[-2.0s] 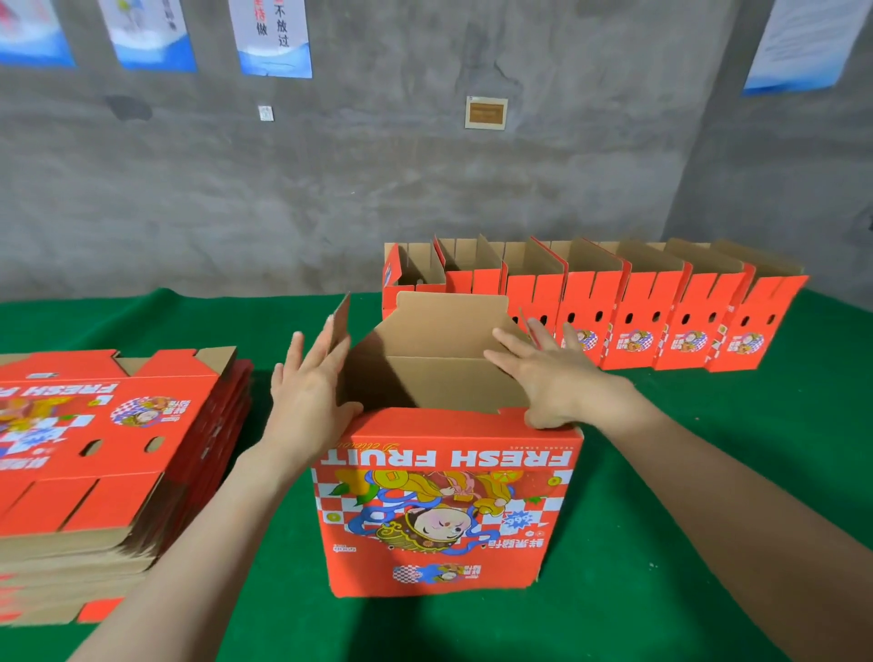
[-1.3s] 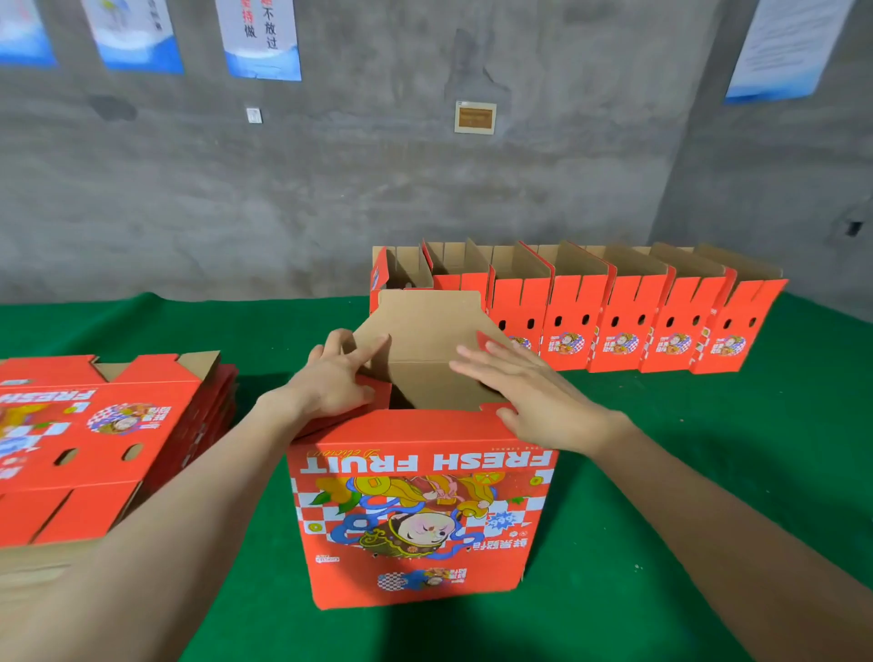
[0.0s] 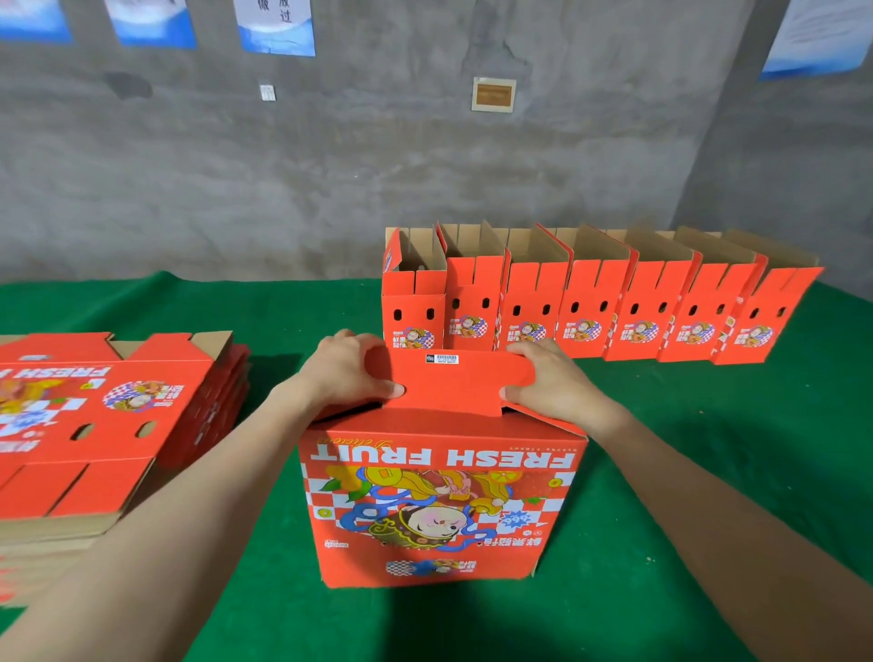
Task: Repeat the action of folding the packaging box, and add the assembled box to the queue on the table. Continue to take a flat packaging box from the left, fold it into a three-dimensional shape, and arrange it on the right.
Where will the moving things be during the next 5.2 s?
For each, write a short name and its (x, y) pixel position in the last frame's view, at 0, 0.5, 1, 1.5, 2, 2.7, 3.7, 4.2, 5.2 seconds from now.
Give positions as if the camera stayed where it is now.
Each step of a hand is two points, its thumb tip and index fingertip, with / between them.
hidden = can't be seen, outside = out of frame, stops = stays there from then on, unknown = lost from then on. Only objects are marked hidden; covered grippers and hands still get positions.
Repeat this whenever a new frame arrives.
red Fresh Fruit cardboard box: (439, 467) (429, 469) (382, 412) (396, 402) (336, 405) (279, 327) (365, 282) (373, 265) (373, 265)
red Fresh Fruit cardboard box: (89, 420) (89, 420) (89, 420) (89, 420) (89, 420) (89, 420) (89, 420) (81, 280) (188, 256)
left hand: (400, 387)/(385, 343) (339, 360)/(327, 342) (256, 313)/(263, 320) (347, 411)/(334, 387) (321, 402)/(311, 380) (204, 372)/(193, 356) (210, 361)/(215, 360) (185, 377)/(147, 362) (344, 283)/(305, 237)
right hand: (498, 388)/(506, 343) (538, 412)/(531, 447) (510, 364)/(495, 369) (407, 479)/(421, 425) (387, 499)/(362, 465) (340, 426)/(305, 381) (386, 337)/(369, 306) (251, 418)/(254, 415) (318, 339)/(310, 319)

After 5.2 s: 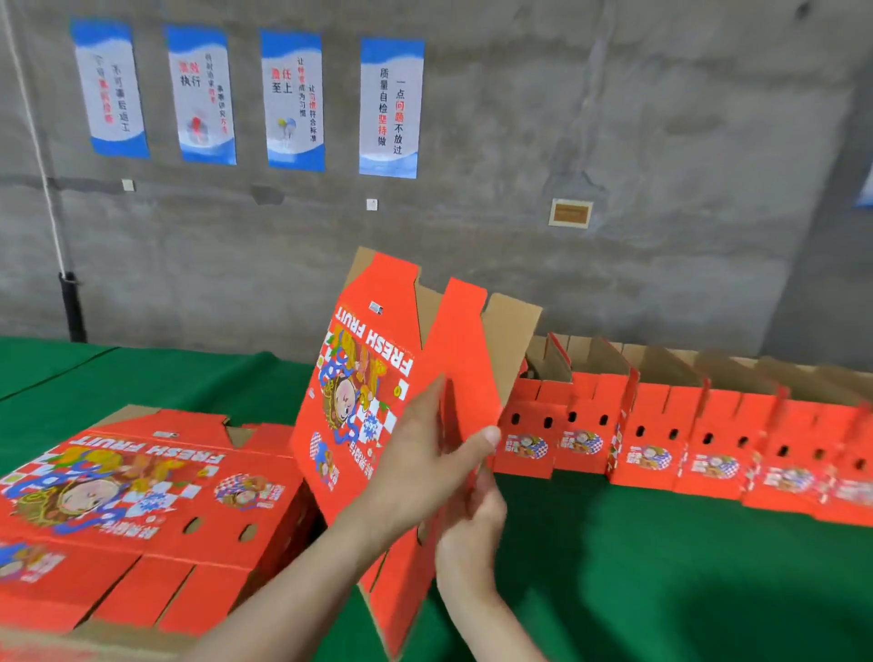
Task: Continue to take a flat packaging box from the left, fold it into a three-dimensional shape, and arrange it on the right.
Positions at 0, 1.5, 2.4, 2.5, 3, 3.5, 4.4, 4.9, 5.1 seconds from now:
red Fresh Fruit cardboard box: (402, 416) (548, 614) (576, 649) (580, 651) (570, 636) (582, 658) (575, 656) (567, 655) (566, 654)
left hand: (497, 428)/(453, 371) (400, 450)/(439, 486) (421, 511)/(413, 484) (423, 506)/(410, 487) (451, 533)/(433, 466) (504, 544)/(522, 457) (484, 507)/(498, 468) (525, 533)/(482, 460) (526, 545)/(486, 465)
right hand: (444, 469)/(439, 447) (638, 446)/(633, 475) (701, 525)/(756, 610) (706, 539)/(719, 599) (675, 561)/(707, 500) (708, 573)/(631, 477) (678, 546)/(663, 538) (619, 547)/(629, 490) (613, 555)/(628, 488)

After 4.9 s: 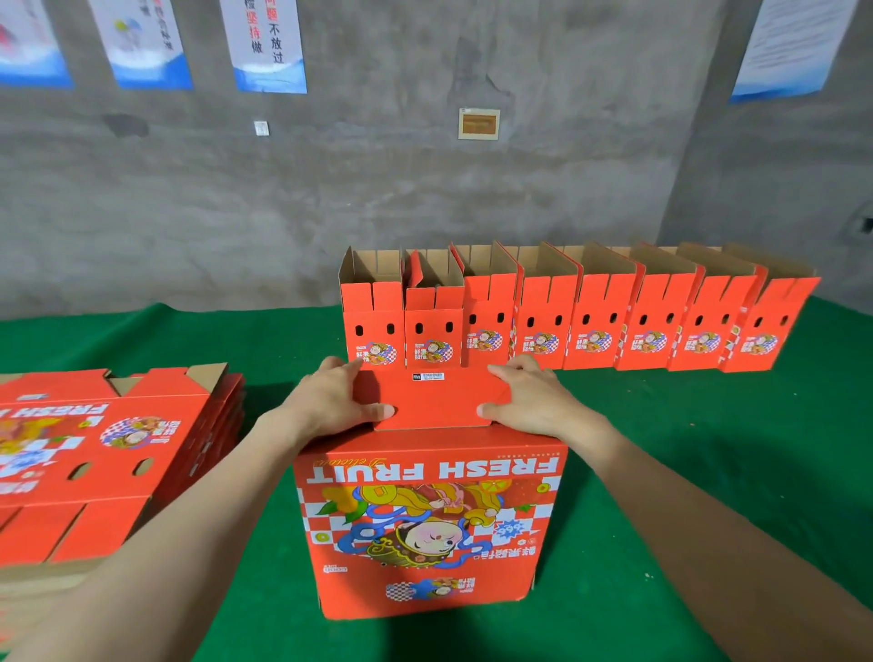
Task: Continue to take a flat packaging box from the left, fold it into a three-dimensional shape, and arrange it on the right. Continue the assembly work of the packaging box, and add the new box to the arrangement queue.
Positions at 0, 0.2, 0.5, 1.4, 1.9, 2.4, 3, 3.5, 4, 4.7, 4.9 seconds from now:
red Fresh Fruit cardboard box: (430, 491) (430, 490) (430, 490) (435, 449) (404, 419) (419, 421) (343, 432) (240, 413) (240, 349) (290, 305) (305, 305)
left hand: (394, 409)/(360, 358) (397, 418)/(363, 362) (399, 425)/(363, 374) (352, 378)/(308, 330) (296, 375)/(282, 355) (306, 453)/(272, 424) (331, 429)/(331, 418) (257, 415)/(280, 432) (202, 401)/(195, 389) (193, 409)/(197, 403) (190, 410)/(197, 405)
right hand: (474, 404)/(488, 360) (471, 412)/(489, 359) (472, 414)/(491, 363) (534, 418)/(533, 438) (527, 369)/(507, 387) (454, 489)/(451, 426) (400, 536)/(381, 491) (373, 503)/(313, 470) (324, 452)/(279, 409) (334, 373)/(302, 335) (343, 368)/(314, 332)

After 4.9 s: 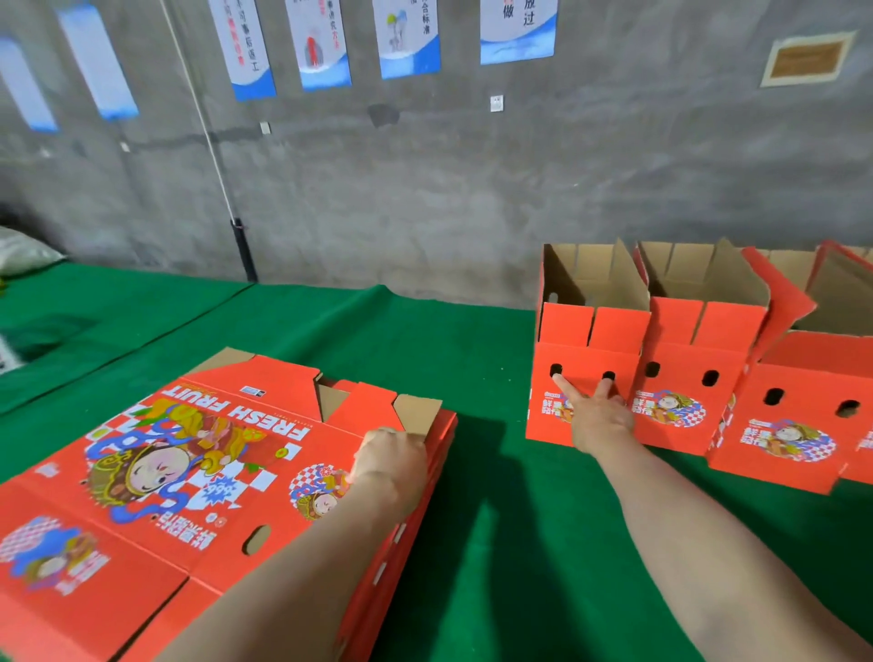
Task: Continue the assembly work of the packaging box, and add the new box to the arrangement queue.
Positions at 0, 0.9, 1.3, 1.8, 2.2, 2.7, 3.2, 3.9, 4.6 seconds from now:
red Fresh Fruit cardboard box: (205, 485) (200, 509) (265, 565) outside hidden hidden hidden hidden hidden
left hand: (391, 459)/(400, 448) (339, 525)/(313, 483) (384, 567)/(404, 534) outside/(857, 591) unknown
right hand: (593, 433)/(556, 366) (382, 518)/(379, 538) (461, 540)/(485, 525) outside outside outside unknown

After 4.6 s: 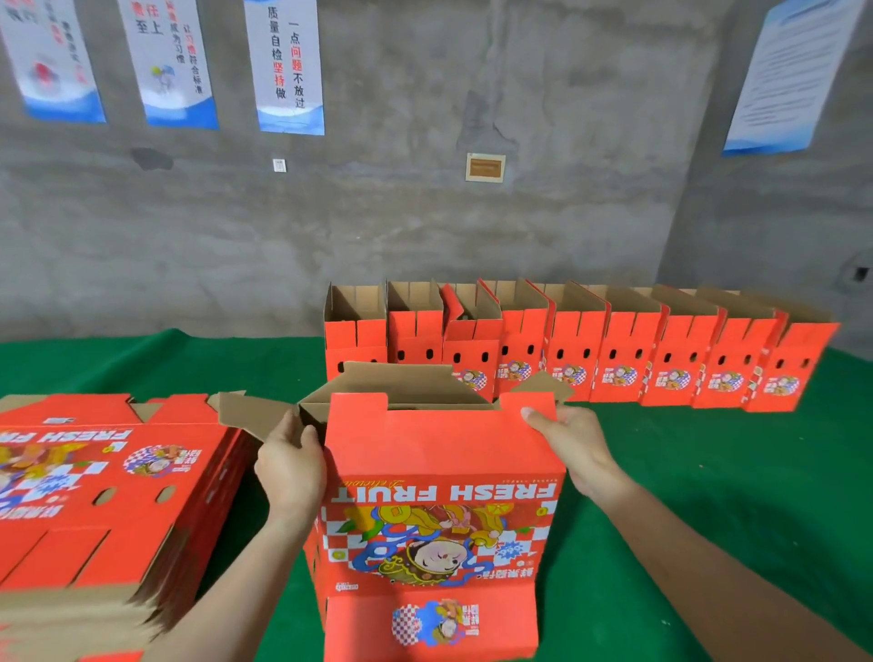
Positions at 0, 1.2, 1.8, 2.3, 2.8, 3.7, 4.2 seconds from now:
left hand: (303, 428)/(302, 412) (335, 449)/(354, 397) (367, 415)/(378, 406) (372, 432)/(368, 383) (361, 430)/(373, 409) (396, 443)/(366, 397) (361, 418)/(328, 409)
right hand: (522, 410)/(518, 424) (474, 427)/(472, 386) (469, 427)/(468, 385) (511, 397)/(510, 361) (494, 404)/(488, 408) (464, 434)/(478, 390) (519, 416)/(513, 453)

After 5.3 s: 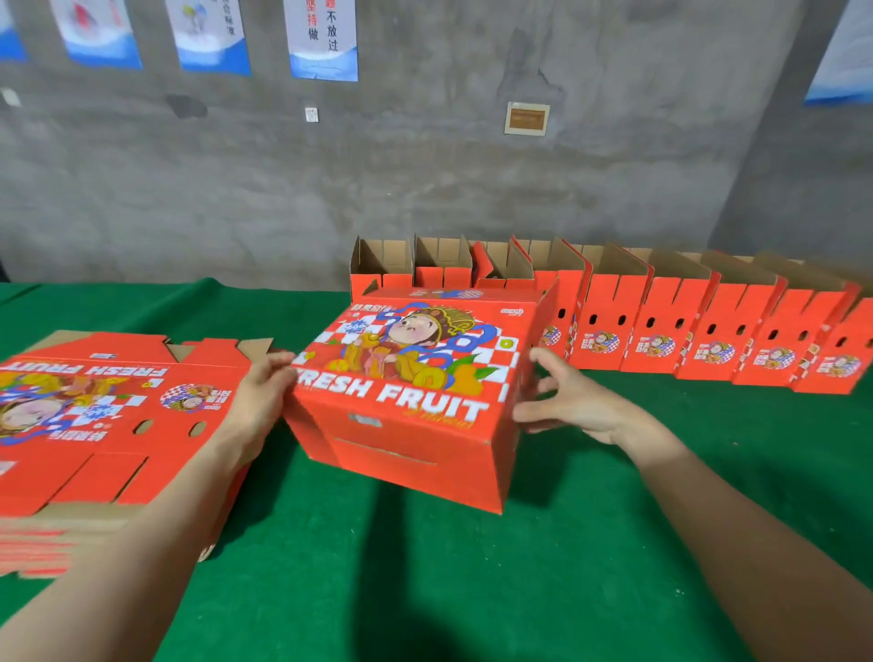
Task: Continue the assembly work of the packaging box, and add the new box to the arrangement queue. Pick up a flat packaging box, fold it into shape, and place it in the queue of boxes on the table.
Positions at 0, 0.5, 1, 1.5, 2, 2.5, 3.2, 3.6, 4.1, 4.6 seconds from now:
red Fresh Fruit cardboard box: (416, 389) (401, 424) (343, 404) (327, 381) (317, 365) (312, 326) (314, 310) (324, 300) (342, 298) (335, 293)
left hand: (301, 373)/(305, 359) (368, 411)/(362, 400) (335, 385)/(317, 372) (319, 368)/(303, 330) (318, 379)/(313, 352) (286, 341)/(291, 333) (256, 365)/(254, 358) (259, 371)/(252, 357) (260, 373)/(253, 359) (160, 395)/(142, 380)
right hand: (507, 419)/(508, 368) (439, 499)/(416, 469) (385, 501)/(358, 456) (365, 410)/(403, 391) (349, 385)/(369, 324) (349, 345)/(357, 299) (321, 370)/(290, 341) (322, 358)/(299, 325) (329, 353)/(322, 329) (258, 404)/(262, 409)

